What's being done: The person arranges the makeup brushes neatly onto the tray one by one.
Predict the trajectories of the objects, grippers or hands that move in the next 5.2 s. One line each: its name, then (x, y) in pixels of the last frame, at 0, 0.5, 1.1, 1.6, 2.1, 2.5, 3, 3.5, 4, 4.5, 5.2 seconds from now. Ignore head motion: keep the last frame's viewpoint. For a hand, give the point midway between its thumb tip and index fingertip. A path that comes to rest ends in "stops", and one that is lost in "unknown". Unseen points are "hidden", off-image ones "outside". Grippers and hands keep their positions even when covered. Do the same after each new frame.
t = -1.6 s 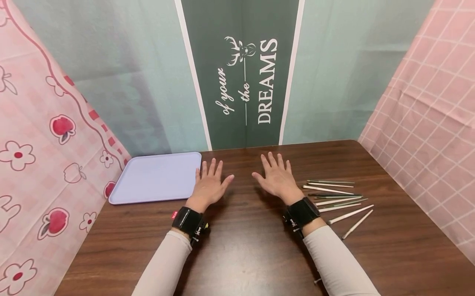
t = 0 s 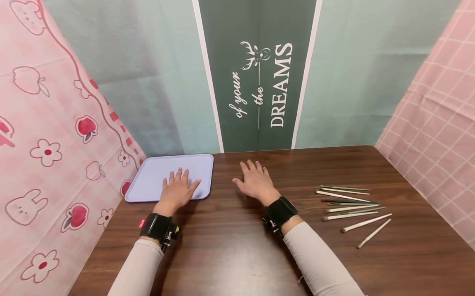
lavender plastic tray: (171, 178) (171, 178) (171, 178) (171, 178) (172, 177) (172, 177) (174, 178) (179, 180) (188, 183) (198, 187) (209, 193)
left hand: (195, 175) (174, 178) (152, 179) (141, 186) (136, 195) (133, 197) (133, 196) (137, 197) (144, 200) (152, 205) (162, 213)
right hand: (243, 171) (230, 174) (219, 179) (213, 182) (211, 187) (212, 192) (214, 194) (219, 199) (230, 203) (243, 209) (260, 217)

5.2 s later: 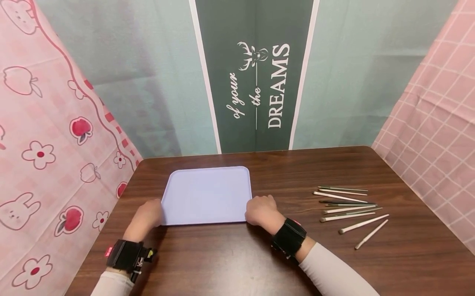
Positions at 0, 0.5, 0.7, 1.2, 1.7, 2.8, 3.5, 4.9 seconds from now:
lavender plastic tray: (206, 195) (218, 198) (224, 200) (234, 205) (245, 207) (255, 209) stops
left hand: (159, 215) (170, 216) (175, 218) (185, 224) (197, 227) (205, 231) stops
right hand: (257, 218) (272, 224) (279, 226) (293, 231) (307, 235) (318, 237) (319, 236) (360, 231)

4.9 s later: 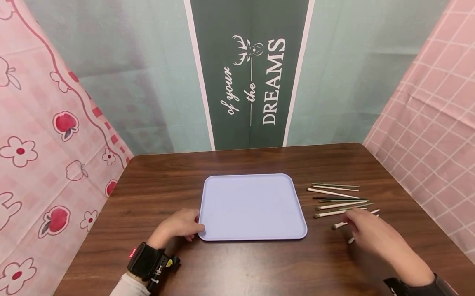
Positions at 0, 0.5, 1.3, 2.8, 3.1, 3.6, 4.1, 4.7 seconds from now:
slim white makeup brush: (363, 230) (363, 230) (363, 230) (357, 227) (344, 223) (317, 215) (288, 210) (260, 211)
right hand: (354, 227) (367, 236) (368, 236) (364, 231) (351, 227) (320, 216) (290, 209) (264, 206)

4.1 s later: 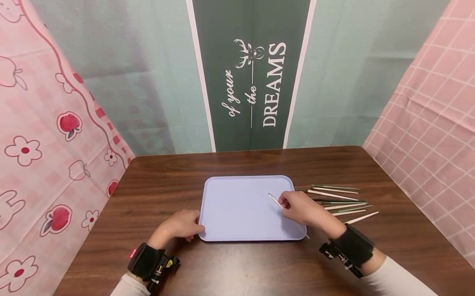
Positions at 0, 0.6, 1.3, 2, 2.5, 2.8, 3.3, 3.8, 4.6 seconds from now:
slim white makeup brush: (287, 210) (259, 212) (234, 207) (220, 204) (213, 205) (212, 205) (209, 205) stops
right hand: (289, 210) (264, 207) (238, 203) (225, 199) (219, 200) (218, 199) (215, 200) (214, 200) (218, 197)

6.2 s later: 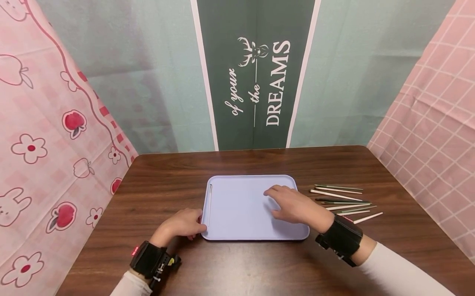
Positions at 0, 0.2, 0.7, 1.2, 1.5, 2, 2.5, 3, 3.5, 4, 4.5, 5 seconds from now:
right hand: (275, 205) (283, 206) (304, 211) (327, 213) (340, 217) (356, 223) (361, 227) (362, 229) (364, 228) (363, 224) (362, 223) (356, 223)

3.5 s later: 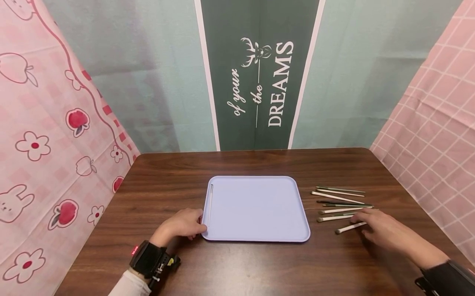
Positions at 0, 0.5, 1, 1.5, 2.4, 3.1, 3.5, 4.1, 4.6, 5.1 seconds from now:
long white makeup brush: (360, 224) (359, 223) (358, 222) (353, 223) (318, 217) (297, 215) (282, 214) (262, 210) (247, 209) (236, 207)
right hand: (365, 231) (365, 227) (363, 226) (358, 226) (322, 219) (298, 214) (285, 211) (266, 206) (251, 205) (242, 205)

